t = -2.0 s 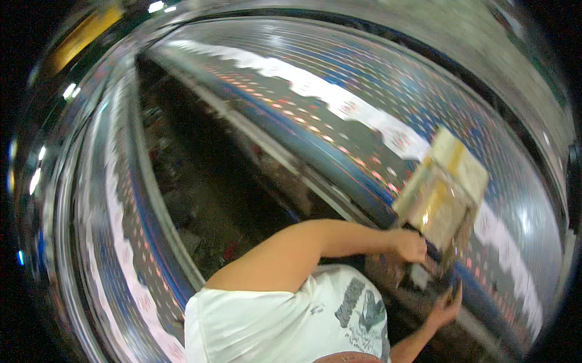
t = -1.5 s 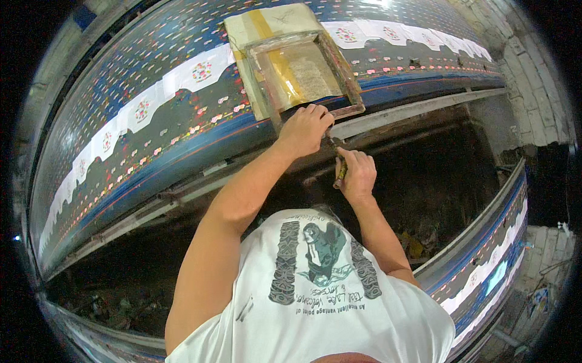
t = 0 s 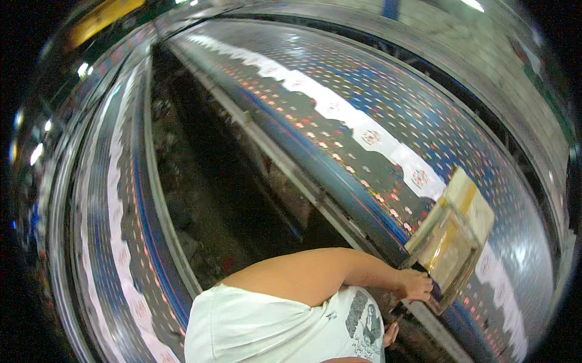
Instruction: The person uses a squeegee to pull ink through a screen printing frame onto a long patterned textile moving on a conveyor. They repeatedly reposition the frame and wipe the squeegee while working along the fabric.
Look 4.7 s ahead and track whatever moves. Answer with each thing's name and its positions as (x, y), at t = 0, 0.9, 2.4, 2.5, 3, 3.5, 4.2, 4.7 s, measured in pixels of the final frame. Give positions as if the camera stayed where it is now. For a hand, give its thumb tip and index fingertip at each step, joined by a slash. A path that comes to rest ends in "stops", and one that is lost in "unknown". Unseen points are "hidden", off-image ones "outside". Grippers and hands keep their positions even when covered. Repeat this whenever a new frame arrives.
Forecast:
metal T-handle wrench with yellow tape: (397, 319) (466, 301) (425, 318) (425, 319) (419, 321) (415, 316) (418, 337) (419, 355)
left hand: (413, 301)/(424, 297) (326, 229)/(333, 243) (301, 243)/(281, 234) (297, 239)/(286, 233) (300, 231)/(299, 232) (284, 218)/(287, 226) (248, 184)/(249, 180) (293, 163)/(294, 158)
right hand: (406, 323)/(402, 322) (455, 291)/(459, 289) (434, 306)/(437, 296) (432, 308)/(434, 298) (426, 311)/(430, 303) (417, 300)/(422, 293) (473, 290)/(484, 284) (429, 332)/(447, 330)

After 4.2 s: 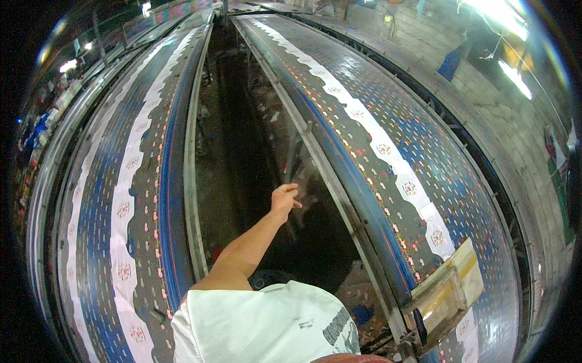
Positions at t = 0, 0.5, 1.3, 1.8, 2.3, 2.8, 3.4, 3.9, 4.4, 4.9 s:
metal T-handle wrench with yellow tape: outside outside (378, 346) (374, 353) (376, 351) (369, 357) (372, 354) outside (390, 360) outside
left hand: (295, 189)/(296, 185) (349, 189)/(352, 184) (399, 328)/(416, 334) (399, 330)/(409, 337) (399, 333)/(408, 338) (396, 335)/(405, 338) (399, 330)/(413, 336) (411, 299)/(422, 281) (412, 294)/(418, 283) (407, 290)/(416, 277)
right hand: (452, 346)/(462, 344) outside (372, 347)/(394, 346) (380, 344)/(385, 348) (384, 346)/(388, 349) (380, 346)/(378, 347) (380, 344)/(379, 344) outside (391, 353)/(392, 354) outside

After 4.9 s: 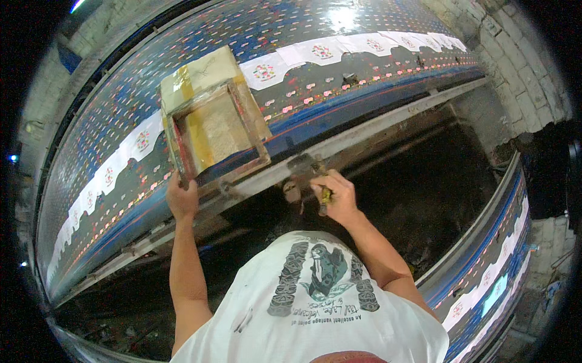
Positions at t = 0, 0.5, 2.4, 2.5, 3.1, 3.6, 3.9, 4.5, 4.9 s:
wooden screen printing frame with yellow tape: (214, 123) (212, 129) (329, 76) (330, 74) (335, 69) (333, 69) (335, 70) (346, 65) (348, 65)
metal T-handle wrench with yellow tape: (325, 193) (352, 93) (418, 128) (418, 129) (407, 128) (403, 132) (400, 132) (391, 124) (389, 133)
left hand: (190, 181)/(179, 169) (186, 186)/(179, 183) (321, 117)/(306, 107) (321, 116)/(304, 107) (336, 109)/(313, 99) (335, 112)/(309, 102) (330, 107)/(309, 93) (347, 107)/(350, 97) (356, 110)/(360, 100)
right hand: (315, 185)/(315, 182) (355, 100)/(348, 88) (407, 119)/(407, 112) (408, 120)/(408, 112) (396, 119)/(397, 108) (393, 125)/(392, 115) (389, 123)/(387, 114) (382, 116)/(378, 108) (382, 122)/(378, 114)

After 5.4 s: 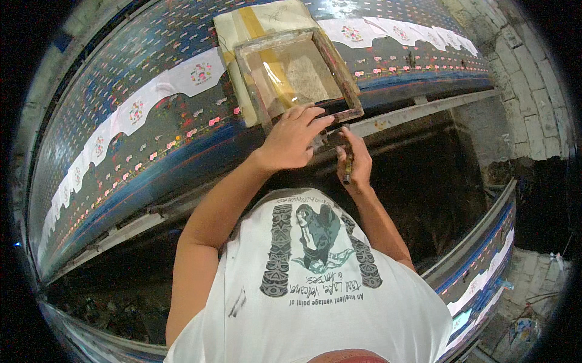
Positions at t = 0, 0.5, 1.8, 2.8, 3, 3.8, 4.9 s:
metal T-handle wrench with yellow tape: (347, 162) (336, 170) (341, 178) (339, 174) (342, 173) (342, 171) (422, 152)
left hand: (310, 144)/(328, 120) (310, 137)/(324, 127) (310, 140)/(326, 128) (323, 140)/(331, 128) (327, 139)/(333, 130) (317, 140)/(321, 133) (264, 116)/(240, 101)
right hand: (342, 145)/(342, 131) (334, 162)/(337, 145) (331, 166)/(324, 168) (339, 163)/(341, 150) (336, 162)/(339, 153) (329, 157)/(328, 169) (423, 144)/(421, 141)

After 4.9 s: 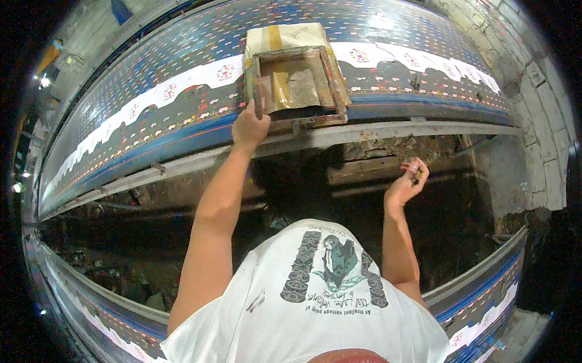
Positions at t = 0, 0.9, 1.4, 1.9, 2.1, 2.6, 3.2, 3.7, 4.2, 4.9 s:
wooden screen printing frame with yellow tape: (293, 76) (294, 79) (299, 65) (366, 30) (386, 58) (399, 77) (400, 78) (405, 79) (405, 76) (409, 76)
metal T-handle wrench with yellow tape: (411, 170) (389, 146) (416, 91) (418, 88) (454, 100) (480, 126) (472, 132) (462, 134) (456, 134) (448, 134)
left hand: (265, 115)/(250, 100) (265, 123)/(248, 117) (256, 101)/(251, 96) (345, 59)/(332, 52) (369, 84)/(356, 77) (386, 107)/(368, 92) (386, 107)/(368, 91) (396, 108)/(379, 91) (402, 110)/(379, 92) (404, 99)/(395, 86)
right hand: (412, 161)/(411, 159) (380, 137)/(383, 143) (416, 94)/(423, 91) (421, 92)/(423, 88) (451, 102)/(453, 96) (472, 118)/(477, 116) (465, 123)/(468, 117) (450, 126)/(455, 115) (449, 126)/(450, 118) (443, 130)/(444, 118)

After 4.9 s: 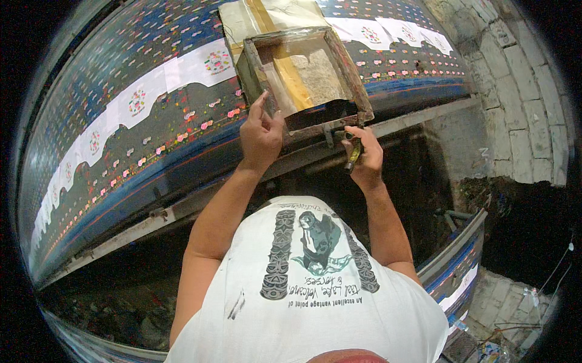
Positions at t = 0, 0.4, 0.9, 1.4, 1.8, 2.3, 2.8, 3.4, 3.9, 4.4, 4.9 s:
wooden screen printing frame with yellow tape: (296, 67) (299, 66) (299, 66) (299, 66) (299, 66) (299, 66) (315, 67) (312, 77) (313, 77) (307, 70) (300, 68)
metal T-handle wrench with yellow tape: (355, 149) (349, 145) (386, 150) (388, 160) (373, 175) (350, 180) (352, 170) (352, 170) (353, 173) (347, 164) (336, 160)
left hand: (279, 112)/(265, 95) (227, 160)/(187, 141) (337, 317)/(357, 360) (353, 288)/(417, 348) (365, 250)/(477, 302) (338, 135)/(361, 96) (333, 132)/(346, 120) (346, 131)/(356, 126) (342, 135)/(355, 129) (337, 133)/(343, 128) (324, 132)/(333, 124)
right hand: (348, 141)/(348, 126) (340, 141)/(341, 128) (381, 135)/(381, 127) (381, 146)/(382, 137) (366, 161)/(368, 152) (346, 171)/(351, 156) (355, 161)/(357, 149) (356, 159)/(356, 148) (353, 162)/(357, 149) (345, 150)/(341, 156) (339, 150)/(330, 152)

